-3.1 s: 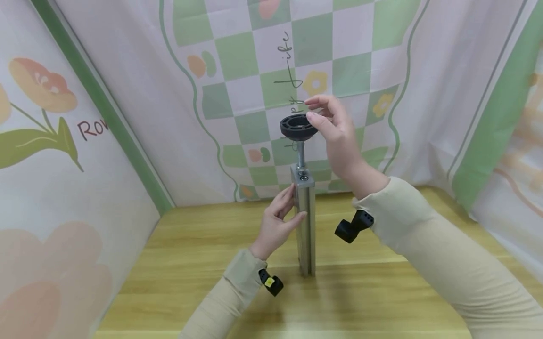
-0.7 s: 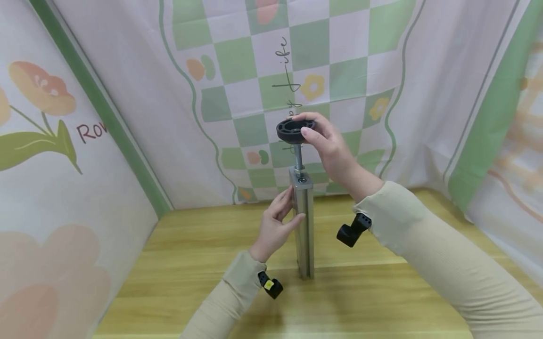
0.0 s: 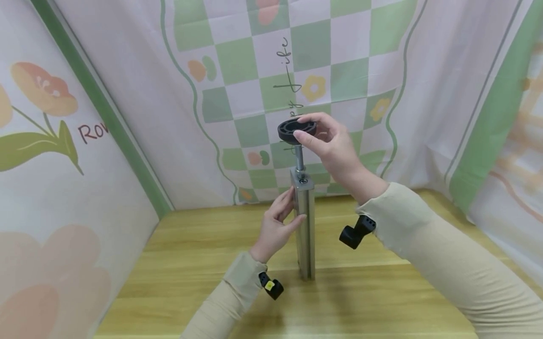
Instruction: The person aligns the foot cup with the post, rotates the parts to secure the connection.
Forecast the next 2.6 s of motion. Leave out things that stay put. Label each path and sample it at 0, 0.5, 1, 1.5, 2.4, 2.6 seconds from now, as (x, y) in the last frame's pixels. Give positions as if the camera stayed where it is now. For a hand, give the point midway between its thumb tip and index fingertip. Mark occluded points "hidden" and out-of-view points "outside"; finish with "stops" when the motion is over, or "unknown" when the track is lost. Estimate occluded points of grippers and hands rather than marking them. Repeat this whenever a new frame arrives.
right hand: (307, 129) (305, 133) (302, 133) (304, 131) (311, 113) (311, 113)

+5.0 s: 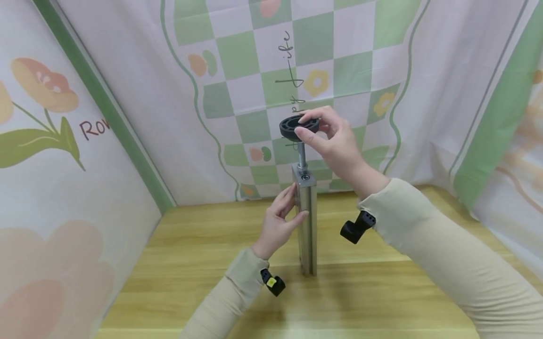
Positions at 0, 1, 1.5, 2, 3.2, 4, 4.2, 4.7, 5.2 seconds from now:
right hand: (310, 129) (305, 130) (306, 128) (317, 111) (311, 116) (313, 117) (313, 117) (313, 119) (313, 125)

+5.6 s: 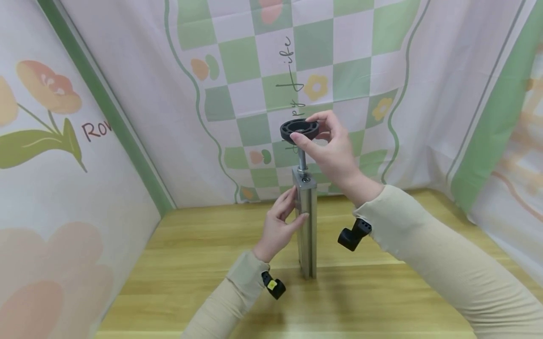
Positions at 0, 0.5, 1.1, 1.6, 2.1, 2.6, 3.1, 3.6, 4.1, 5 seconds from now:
right hand: (312, 130) (312, 131) (317, 124) (315, 119) (314, 121) (314, 124) (311, 130) (310, 132) (307, 135) (316, 114)

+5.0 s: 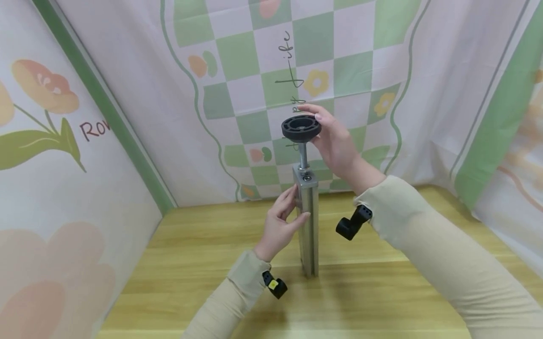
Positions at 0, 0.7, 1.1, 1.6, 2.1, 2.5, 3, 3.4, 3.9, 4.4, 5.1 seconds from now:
right hand: (315, 110) (313, 113) (314, 116) (314, 121) (315, 121) (313, 124) (311, 125) (312, 121) (320, 112) (315, 113) (313, 118)

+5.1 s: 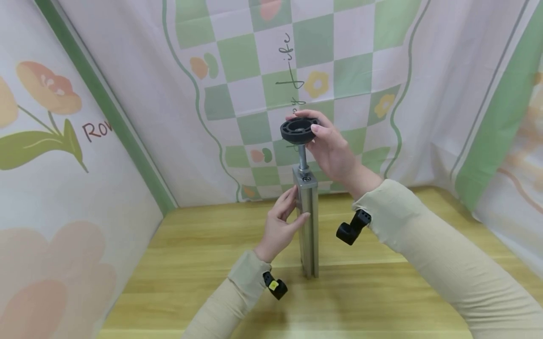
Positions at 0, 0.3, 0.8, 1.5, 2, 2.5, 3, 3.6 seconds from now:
right hand: (312, 120) (312, 121) (313, 127) (310, 131) (305, 134) (304, 130) (315, 118) (312, 116)

